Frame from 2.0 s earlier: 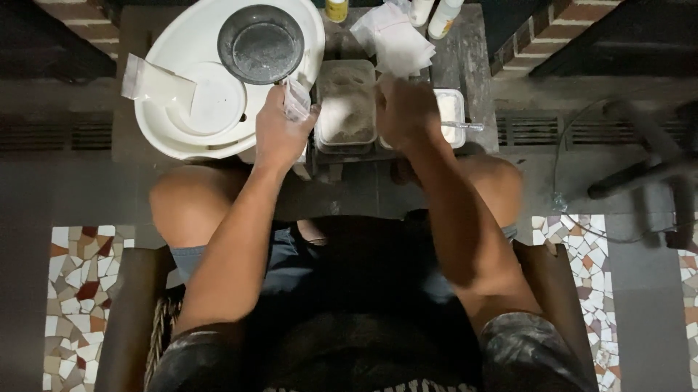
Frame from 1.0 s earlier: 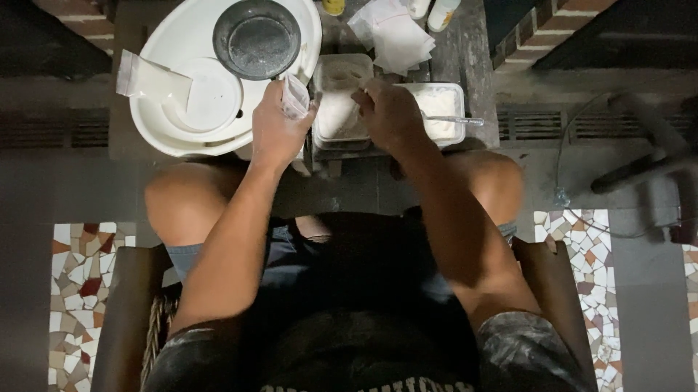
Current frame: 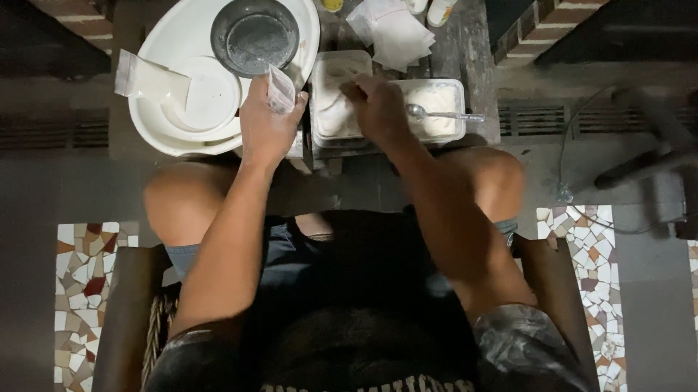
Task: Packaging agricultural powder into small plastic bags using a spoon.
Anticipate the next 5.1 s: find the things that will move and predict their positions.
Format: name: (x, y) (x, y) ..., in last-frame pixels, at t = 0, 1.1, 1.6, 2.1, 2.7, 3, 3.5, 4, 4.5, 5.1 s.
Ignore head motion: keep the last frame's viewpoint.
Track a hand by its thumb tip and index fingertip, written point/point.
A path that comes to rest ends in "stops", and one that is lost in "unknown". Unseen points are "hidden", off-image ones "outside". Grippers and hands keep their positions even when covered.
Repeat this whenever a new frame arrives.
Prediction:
small clear zip bag: (280, 90) (295, 98) (302, 101) (301, 99) (312, 95) (316, 97) (324, 100) (315, 94) (295, 90) (298, 92)
white plastic spoon: (336, 101) (364, 82) (366, 84) (372, 79) (377, 66) (369, 73) (339, 91) (362, 76) (369, 73) (369, 74)
left hand: (302, 95)/(284, 86) (317, 100)/(297, 90) (321, 109)/(304, 90) (320, 103)/(296, 86) (328, 101)/(301, 73) (341, 102)/(314, 76) (348, 101)/(327, 85) (335, 95)/(314, 84) (316, 91)/(295, 78) (318, 93)/(295, 78)
right hand: (341, 88)/(349, 95) (377, 70)/(374, 70) (380, 72)/(373, 74) (395, 59)/(384, 67) (426, 46)/(408, 50) (410, 51)/(392, 57) (345, 79)/(347, 79) (377, 60)/(365, 73) (383, 63)/(380, 67) (384, 67)/(379, 68)

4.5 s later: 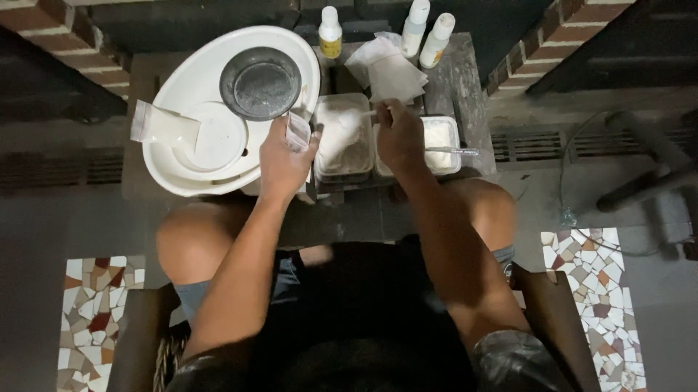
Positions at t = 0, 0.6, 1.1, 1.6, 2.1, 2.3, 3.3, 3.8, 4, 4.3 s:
small clear zip bag: (298, 133) (301, 134) (304, 137) (310, 137) stops
white plastic spoon: (368, 113) (367, 114) (368, 113) (372, 108) (330, 142) (351, 125) (368, 121) (364, 124) (365, 125) (371, 118)
left hand: (318, 133)/(298, 122) (319, 135)/(298, 121) (323, 137)/(301, 123) (327, 139)/(303, 124) (335, 145)/(312, 126) stops
right hand: (380, 104)/(377, 108) (381, 108)/(377, 108) (385, 104)/(381, 107) (404, 95)/(394, 99) (346, 131)/(339, 128) (372, 114)/(362, 119) (381, 113)/(383, 115) (376, 115)/(378, 120) (378, 114)/(379, 114) (386, 108)/(382, 109)

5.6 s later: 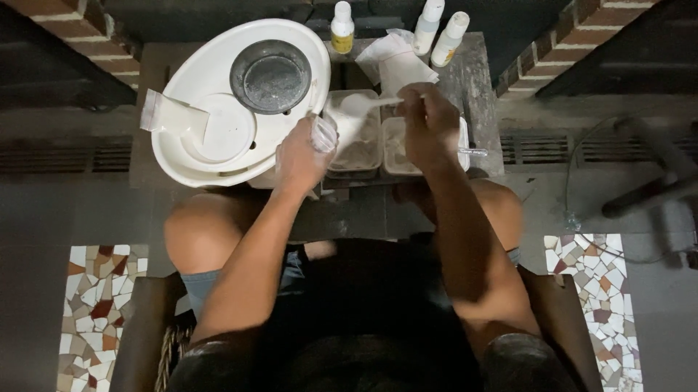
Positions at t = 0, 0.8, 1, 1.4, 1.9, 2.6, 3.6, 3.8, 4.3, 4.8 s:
small clear zip bag: (324, 135) (319, 134) (319, 134) (321, 135) (323, 134) (330, 138) (336, 131) (342, 131) (344, 128) (341, 105)
white plastic spoon: (383, 102) (378, 108) (376, 112) (378, 111) (383, 105) (361, 124) hidden hidden hidden hidden
left hand: (336, 143)/(316, 125) (330, 143)/(308, 119) (331, 143)/(308, 123) (334, 141)/(311, 122) (336, 141)/(314, 122) (349, 143)/(329, 125) (354, 145)/(332, 113) (351, 154)/(321, 97) (345, 158)/(343, 120) (336, 135)/(337, 131)
right hand: (408, 90)/(400, 94) (393, 106)/(388, 105) (389, 105)/(385, 107) (398, 101)/(389, 103) (420, 91)/(404, 95) (377, 120)/(371, 124) (343, 146)/(343, 139) (359, 135)/(361, 132) (359, 124)/(362, 125) (357, 117)/(357, 110)

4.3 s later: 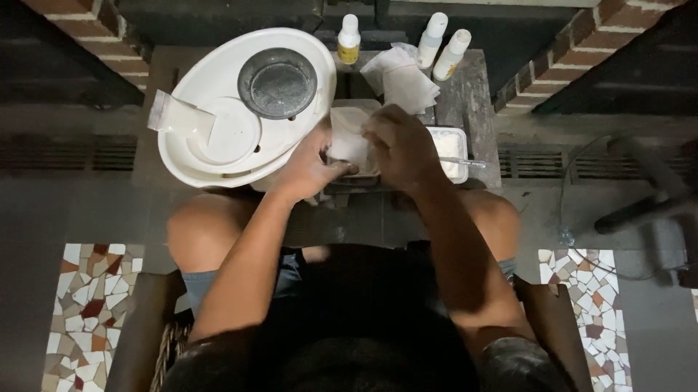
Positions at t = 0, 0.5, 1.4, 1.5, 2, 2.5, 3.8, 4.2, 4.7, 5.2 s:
small clear zip bag: (349, 135) (347, 113) (352, 115) (354, 117) (352, 115) (353, 138) (345, 134) (343, 131) (331, 125) (329, 123)
left hand: (349, 164)/(349, 128) (341, 142)/(342, 138) (329, 137)/(333, 130) (330, 137)/(332, 129) (322, 129)/(333, 128) (320, 131)/(330, 135) (307, 126)/(317, 125) (304, 124)/(315, 124) (291, 123)/(304, 125) (288, 126)/(300, 126)
right hand: (364, 132)/(367, 133) (363, 125)/(362, 118) (345, 137)/(359, 132) (341, 143)/(357, 139) (344, 132)/(364, 115) (364, 121)/(371, 122) (365, 127)/(369, 124) (373, 120)/(371, 113) (374, 141)/(381, 122) (369, 121)/(373, 122)

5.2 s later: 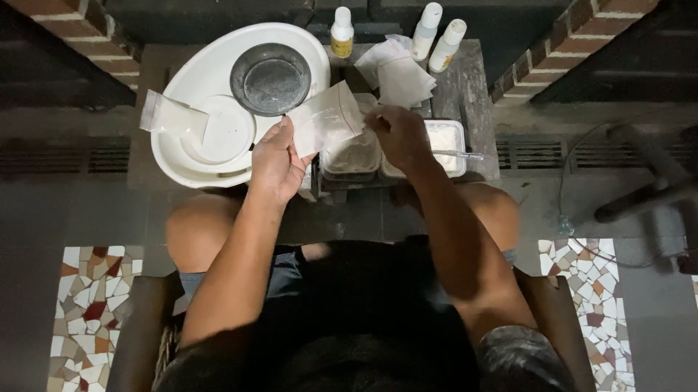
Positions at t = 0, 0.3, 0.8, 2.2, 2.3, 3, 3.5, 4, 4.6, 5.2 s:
small clear zip bag: (325, 120) (324, 119) (322, 120) (317, 118) (317, 119) (319, 119) (324, 122) (331, 124) (333, 129) (310, 112)
white plastic spoon: (364, 119) (363, 126) (368, 113) (374, 117) (375, 115) (406, 91) (398, 98) (376, 110) (380, 110) (395, 99)
left hand: (284, 124)/(295, 124) (283, 121)/(296, 121) (283, 124)/(294, 122) (282, 123)/(291, 122) (282, 123)/(292, 122) (283, 122)/(292, 122) (285, 126)/(294, 125) (289, 119)/(307, 115) (291, 124)/(309, 118) (281, 120)/(295, 112)
right hand: (366, 117)/(370, 118) (362, 120)/(367, 126) (368, 109)/(374, 109) (377, 106)/(379, 114) (385, 100)/(383, 112) (462, 72)/(443, 82) (436, 78)/(424, 90) (394, 95)/(388, 105) (407, 92)/(396, 100) (427, 83)/(417, 88)

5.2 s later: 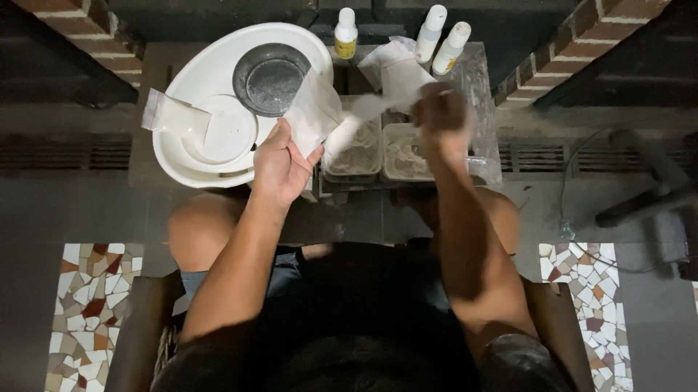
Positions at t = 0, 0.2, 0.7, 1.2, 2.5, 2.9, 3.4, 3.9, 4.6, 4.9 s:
small clear zip bag: (312, 113) (317, 115) (316, 115) (315, 118) (336, 128) (334, 129) (309, 116) (313, 118) (324, 127) (329, 129)
white plastic spoon: (397, 101) (374, 118) (368, 119) (389, 108) (369, 117) (369, 115) (399, 109) (382, 124) (426, 90) (405, 100)
left hand: (282, 120)/(297, 113) (281, 119)/(299, 113) (281, 120)/(298, 113) (279, 118)/(298, 110) (293, 120)/(315, 113) (293, 123)/(316, 118) (272, 118)/(293, 110) (273, 119)/(293, 110) (283, 122)/(304, 115) (288, 122)/(308, 116)
right hand: (430, 86)/(419, 91) (388, 109)/(382, 114) (376, 113)/(376, 115) (406, 98)/(399, 104) (382, 110)/(377, 109) (399, 106)/(387, 106) (417, 97)/(410, 102) (390, 114)/(391, 117) (468, 73)/(452, 87) (435, 85)/(426, 92)

